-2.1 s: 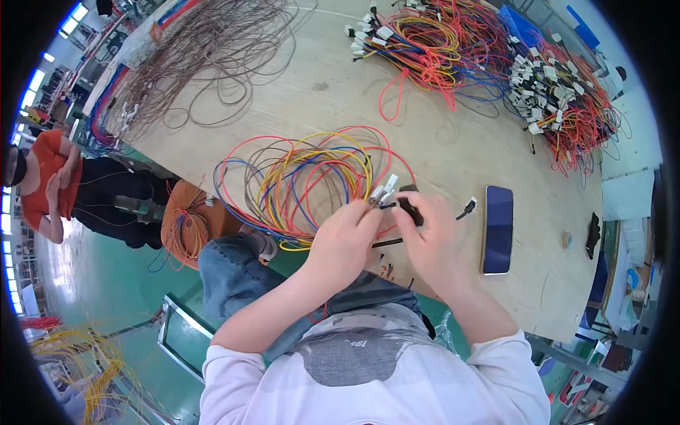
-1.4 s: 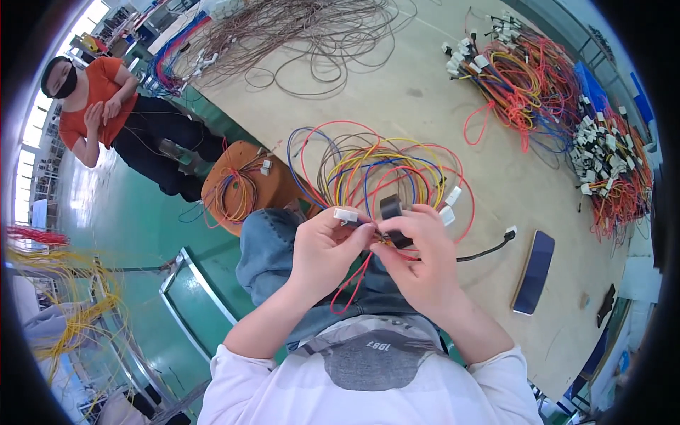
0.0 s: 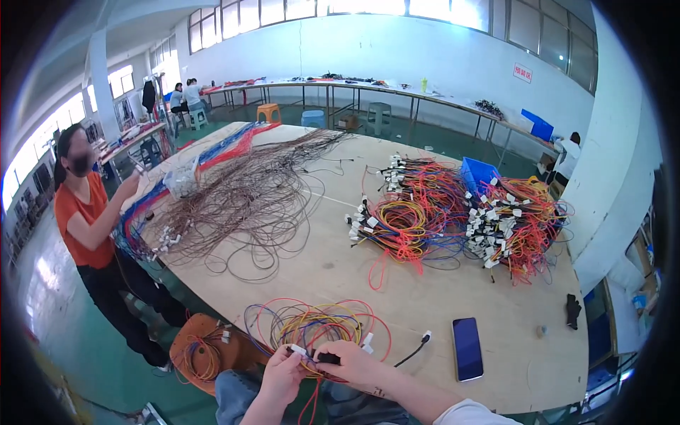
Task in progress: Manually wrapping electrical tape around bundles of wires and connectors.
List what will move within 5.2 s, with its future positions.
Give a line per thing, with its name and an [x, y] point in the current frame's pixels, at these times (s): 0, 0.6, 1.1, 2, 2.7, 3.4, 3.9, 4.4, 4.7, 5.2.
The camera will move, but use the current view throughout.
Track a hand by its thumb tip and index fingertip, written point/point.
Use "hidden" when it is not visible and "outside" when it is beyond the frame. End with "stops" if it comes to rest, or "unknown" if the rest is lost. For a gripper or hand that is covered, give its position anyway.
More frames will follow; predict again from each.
black electrical tape roll: [328, 358] [393, 280] [436, 203] [327, 359] [332, 364] [345, 334] [297, 371] [314, 370] stops
left hand: [299, 354]/[300, 351] [287, 354]/[295, 356] [284, 367]/[294, 366] [300, 371]/[298, 364] [294, 366]/[285, 356] [296, 390]/[293, 382] [290, 387]/[275, 378] [270, 376]/[297, 374] [263, 371]/[296, 370] [265, 371]/[294, 370]
right hand: [320, 367]/[319, 359] [385, 284]/[382, 279] [424, 210]/[427, 200] [327, 373]/[323, 366] [330, 376]/[324, 372] [342, 358]/[338, 348] [306, 394]/[295, 388] [325, 386]/[317, 381] stops

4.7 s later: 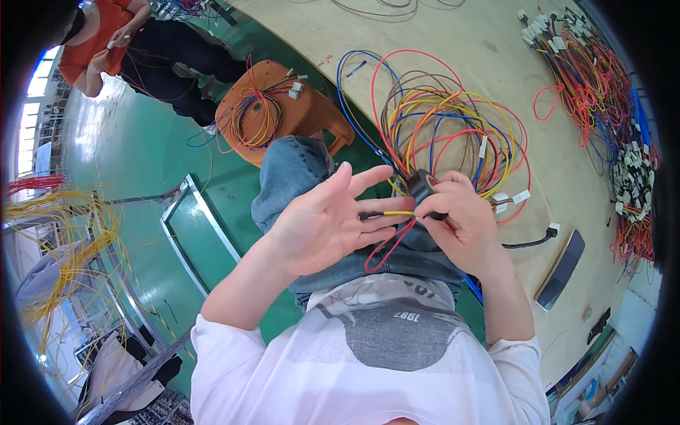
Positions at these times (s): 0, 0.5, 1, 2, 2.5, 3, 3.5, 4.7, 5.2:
black electrical tape roll: [423, 191] [423, 190] [426, 188] [419, 187] [428, 184] [421, 249] [416, 244] [408, 238] [368, 194]
left hand: [346, 161]/[394, 173] [349, 164]/[391, 172] [389, 216]/[387, 180] [385, 225]/[393, 205] [406, 217]/[406, 210] [400, 224]/[401, 225] [406, 231]/[408, 231] [401, 233]/[398, 223] [394, 243]/[401, 232]
right hand: [427, 223]/[422, 213] [427, 221]/[423, 211] [428, 216]/[427, 204] [422, 216]/[420, 206] [428, 215]/[424, 201] [429, 234]/[414, 217] [424, 228]/[413, 206] [419, 226]/[416, 219] [394, 192]/[392, 187]

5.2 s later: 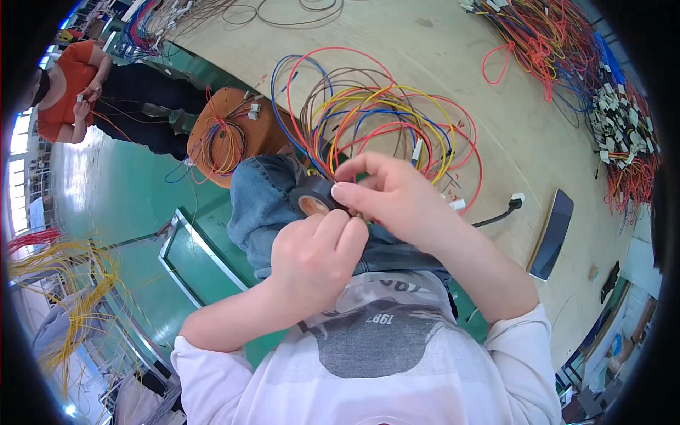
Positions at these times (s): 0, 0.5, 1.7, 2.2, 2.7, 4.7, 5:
black electrical tape roll: [316, 200] [340, 206] hidden hidden [494, 251] [538, 131] [538, 131]
coiled multicolored wire harness: [377, 133] [375, 128] [383, 130] [382, 132] [388, 113] [369, 102] [361, 102]
left hand: [351, 242]/[354, 230] [356, 251]/[350, 241] [390, 206]/[392, 215] [388, 223]/[375, 227] [381, 211]/[365, 220] [336, 147]/[331, 150] [394, 184]/[390, 175]
right hand: [337, 192]/[342, 188] [356, 215]/[354, 183] [394, 222]/[386, 222] [382, 234]/[385, 240] [477, 231]/[471, 242] [347, 161]/[342, 151] [383, 165]/[380, 142]

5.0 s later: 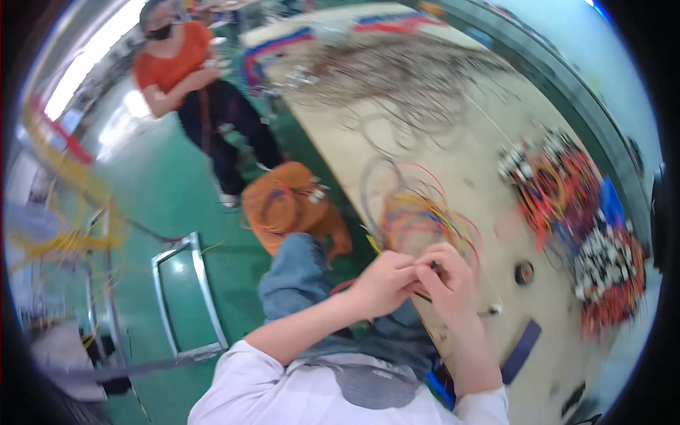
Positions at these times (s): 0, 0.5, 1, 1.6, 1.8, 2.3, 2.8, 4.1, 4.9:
coiled multicolored wire harness: [420, 228] [431, 239] [445, 246] [430, 299] [417, 309] [425, 293] [448, 259] [546, 182] [553, 182]
coiled multicolored wire harness: [279, 208] [279, 208] [279, 208] [279, 208] [279, 208] [279, 208] [279, 208] [287, 212] [279, 182]
left hand: [419, 288]/[420, 281] [392, 284]/[407, 258] [414, 276]/[415, 261] [409, 311]/[405, 301] [414, 324]/[410, 318] [397, 299]/[395, 293] [423, 258]/[415, 249] [272, 211]/[270, 203] [262, 167]/[264, 159]
right hand: [419, 273]/[424, 257] [443, 312]/[457, 299] [493, 298]/[496, 286] [450, 307]/[454, 301] [427, 322]/[431, 312] [435, 298]/[436, 286] [426, 258]/[407, 254] [536, 203]/[547, 195] [556, 200]/[566, 180]

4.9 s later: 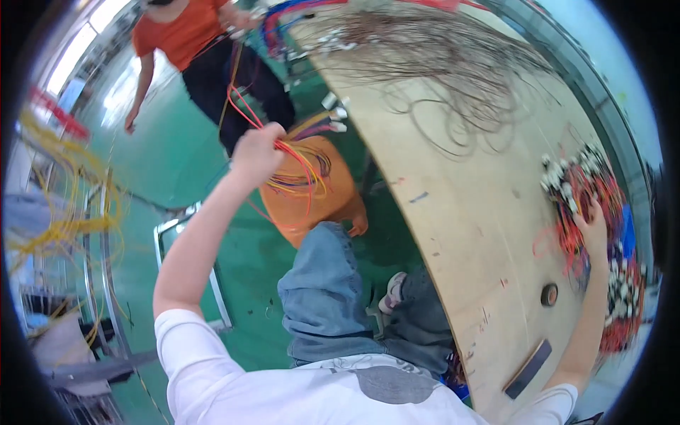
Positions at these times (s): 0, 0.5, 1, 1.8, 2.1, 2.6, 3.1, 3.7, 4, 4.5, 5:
black electrical tape roll: [549, 294] [549, 294] [549, 294] [549, 294] [549, 294] [549, 294] [546, 294] [536, 326] [526, 343] [518, 334] [515, 333]
coiled multicolored wire harness: [582, 202] [590, 216] [590, 216] hidden hidden hidden hidden hidden hidden hidden hidden
coiled multicolored wire harness: [297, 165] [471, 239] [465, 256] [469, 259] [476, 263] [472, 258] [478, 259] [493, 265] [493, 265] [492, 261] [491, 259]
left hand: [279, 147]/[281, 137] [465, 272]/[489, 255] [396, 359]/[429, 346] [484, 307]/[485, 302] [485, 314]/[489, 304] [486, 322]/[503, 313] [495, 319]/[505, 310] [511, 330]/[522, 324] [501, 343]/[506, 339] [501, 303]/[498, 301] [502, 304]/[499, 301]
right hand: [580, 219]/[592, 200] [522, 338]/[538, 320] [504, 339]/[516, 323] [500, 317]/[514, 303] [503, 310]/[511, 290] [506, 308]/[513, 302] [531, 306]/[540, 299] [511, 344]/[525, 335] [509, 356]/[518, 348] [506, 316]/[503, 321] [504, 314]/[499, 319]

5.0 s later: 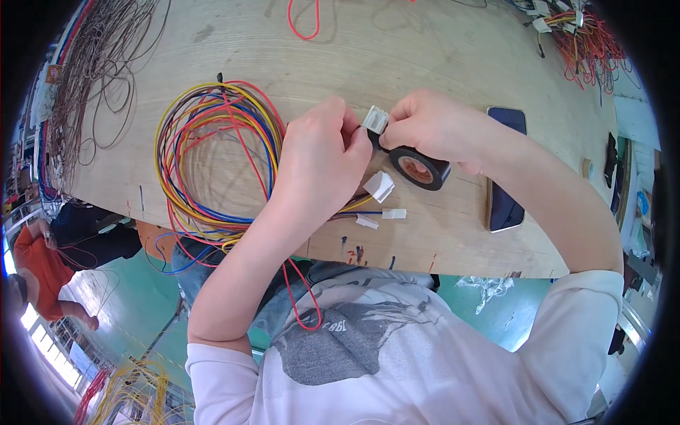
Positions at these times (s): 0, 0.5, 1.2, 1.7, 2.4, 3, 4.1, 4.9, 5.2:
black electrical tape roll: [419, 167] [421, 165] [416, 165] [418, 161] [417, 160] [419, 157] [430, 156] [336, 108] [343, 108]
coiled multicolored wire harness: [221, 161] [221, 158] [222, 160] [222, 158] [221, 158] [222, 158] [223, 149] [320, 138] [321, 142]
left hand: [362, 138]/[352, 139] [360, 126]/[351, 132] [358, 116]/[352, 125] [357, 114]/[352, 121] [353, 110]/[352, 115] [364, 116]/[370, 118] [367, 116]/[360, 120] [319, 92]/[304, 86] [314, 90]/[304, 84]
right hand: [384, 145]/[389, 152] [386, 141]/[393, 148] [383, 136]/[386, 139] [387, 132]/[390, 138] [387, 129]/[394, 136] [391, 129]/[394, 133] [398, 126]/[409, 137] [309, 92]/[320, 94] [317, 90]/[328, 93]

